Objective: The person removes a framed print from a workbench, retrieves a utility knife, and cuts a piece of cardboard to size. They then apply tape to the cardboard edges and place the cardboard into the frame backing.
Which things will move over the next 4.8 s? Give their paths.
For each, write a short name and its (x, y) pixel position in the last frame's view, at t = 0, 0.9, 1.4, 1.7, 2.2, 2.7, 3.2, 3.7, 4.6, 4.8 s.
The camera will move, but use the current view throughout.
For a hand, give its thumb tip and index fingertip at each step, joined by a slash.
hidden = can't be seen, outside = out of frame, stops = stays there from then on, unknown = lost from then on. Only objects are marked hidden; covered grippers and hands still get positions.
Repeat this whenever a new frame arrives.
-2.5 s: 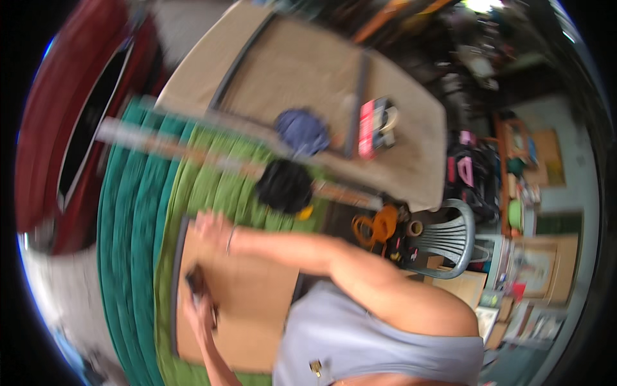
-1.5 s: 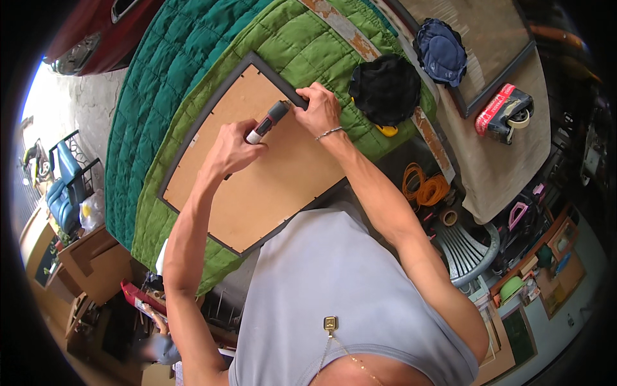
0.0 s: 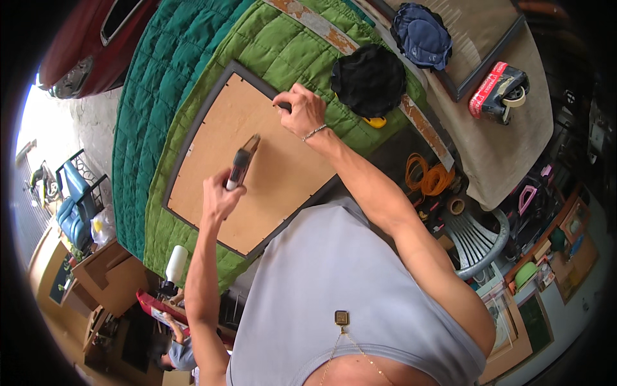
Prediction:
dark red framing point driver: (242, 163) (235, 169) (235, 169) (235, 168) (233, 170) (227, 175) (276, 165) (287, 152) (286, 149) (269, 175)
left hand: (241, 187)/(236, 181) (240, 178)/(239, 172) (241, 172)/(238, 167) (240, 171)/(237, 166) (239, 177)/(236, 170) (238, 189)/(233, 179) (275, 196)/(267, 173) (284, 180)/(277, 161) (280, 178)/(271, 167) (273, 200)/(263, 192)
right hand: (282, 110)/(277, 105) (305, 122)/(302, 106) (307, 122)/(310, 105) (311, 119)/(309, 103) (302, 124)/(308, 111) (299, 132)/(303, 119) (310, 131)/(311, 116) (305, 130)/(306, 116) (307, 128)/(305, 122) (308, 131)/(300, 127)

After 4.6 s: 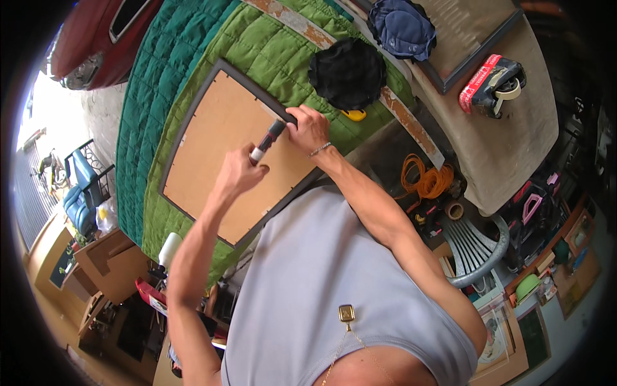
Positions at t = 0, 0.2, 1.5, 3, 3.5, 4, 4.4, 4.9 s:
framed print with brown backing board: (234, 154) (233, 156) (238, 160) (239, 153) (239, 152) (242, 137) stops
dark red framing point driver: (268, 141) (252, 166) (244, 172) stops
left hand: (261, 168)/(254, 159) (255, 190)/(247, 182) (252, 183)/(249, 172) stops
right hand: (290, 121)/(289, 116) (292, 125)/(284, 121) (314, 141)/(315, 125) (312, 139)/(314, 124) (316, 146)/(314, 123) (314, 145)/(308, 120) stops

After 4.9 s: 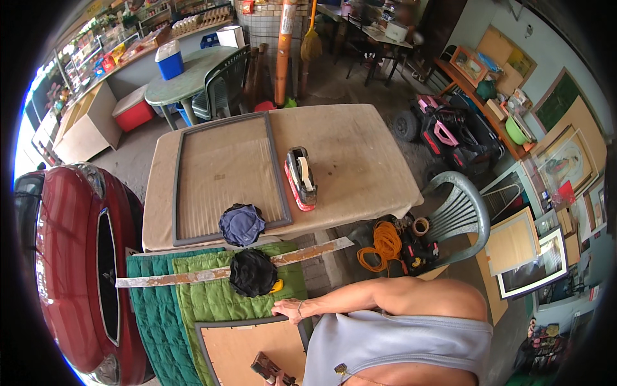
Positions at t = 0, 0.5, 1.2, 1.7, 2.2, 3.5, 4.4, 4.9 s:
dark red framing point driver: (269, 370) (269, 369) (268, 371) (268, 372) (269, 371) (266, 368) (280, 333) (276, 327)
left hand: (281, 370)/(280, 371) (280, 370)/(281, 371) (280, 371)/(284, 374) (281, 370)/(283, 376) (280, 371)/(281, 373) (293, 376)/(283, 375) (305, 353)/(294, 352) (299, 349)/(291, 351)

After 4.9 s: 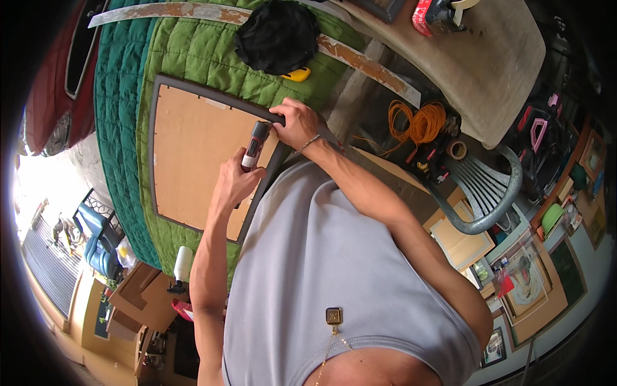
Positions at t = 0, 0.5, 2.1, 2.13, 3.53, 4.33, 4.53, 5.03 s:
framed print with brown backing board: (208, 156) (208, 157) (207, 195) (207, 195) (212, 160) (163, 194) (199, 210) (245, 174)
dark red framing point driver: (255, 146) (259, 137) (357, 136) (371, 127) (478, 54) stops
left hand: (262, 171)/(252, 164) (261, 164)/(252, 164) (345, 153)/(344, 147) (371, 139)/(365, 136) (201, 208)/(206, 219) (175, 255)/(172, 237) (184, 251)/(177, 238) (219, 222)/(225, 215)
right hand: (276, 123)/(273, 112) (274, 122)/(271, 112) (359, 139)/(348, 133) (380, 130)/(370, 126) (217, 108)/(227, 79) (195, 39)/(200, 53) (200, 96)/(193, 94) (288, 87)/(272, 61)

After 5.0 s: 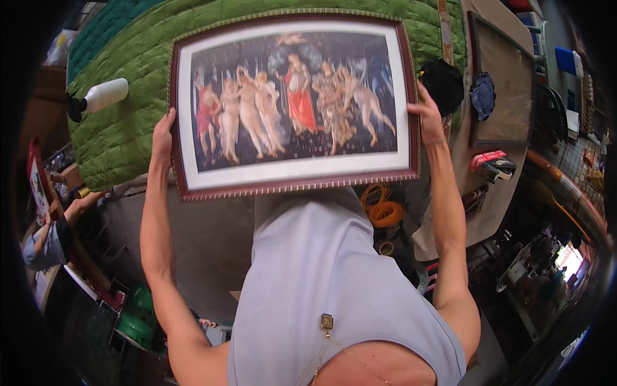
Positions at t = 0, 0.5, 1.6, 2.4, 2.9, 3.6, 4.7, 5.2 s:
framed print with brown backing board: (294, 101) (291, 73) (266, 92) (251, 92) (252, 95) (272, 85) (302, 70) (280, 41)
left hand: (171, 108)/(181, 110) (321, 156)/(305, 120) (132, 115)/(146, 104) (117, 102)/(130, 99) (102, 91)/(116, 86) (91, 115)/(102, 111) (136, 82)/(147, 63) (153, 65)/(138, 56)
right hand: (406, 105)/(411, 80) (317, 144)/(306, 122) (420, 68)/(407, 74) (419, 65)/(407, 72) (421, 64)/(409, 72) (404, 58)/(393, 65) (421, 64)/(420, 38) (374, 38)/(398, 30)

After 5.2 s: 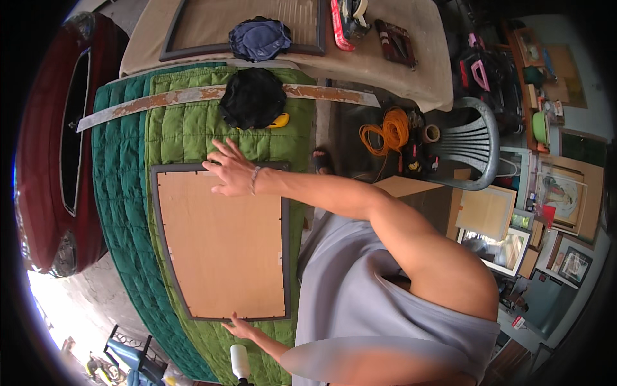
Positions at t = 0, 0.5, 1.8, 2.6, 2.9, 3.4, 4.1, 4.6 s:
thick brown tape roll: (432, 133) (432, 133) (441, 135) (429, 68) stops
thin brown tape roll: hidden hidden (446, 127) (434, 141) (436, 147) (407, 184) (376, 228) (385, 207)
left hand: (230, 315)/(221, 322) (305, 205)/(285, 193) (427, 158)/(406, 140) (429, 116)/(440, 86) (424, 159)/(419, 139) (366, 191)/(364, 192) (348, 222)/(347, 224) (317, 227)/(318, 231)
right hand: (215, 186)/(205, 163) (367, 178)/(367, 176) (422, 160)/(413, 168) (427, 146)/(423, 148) (411, 157)/(401, 157) (383, 206)/(375, 192) (377, 229)/(369, 220) (375, 200)/(376, 183)

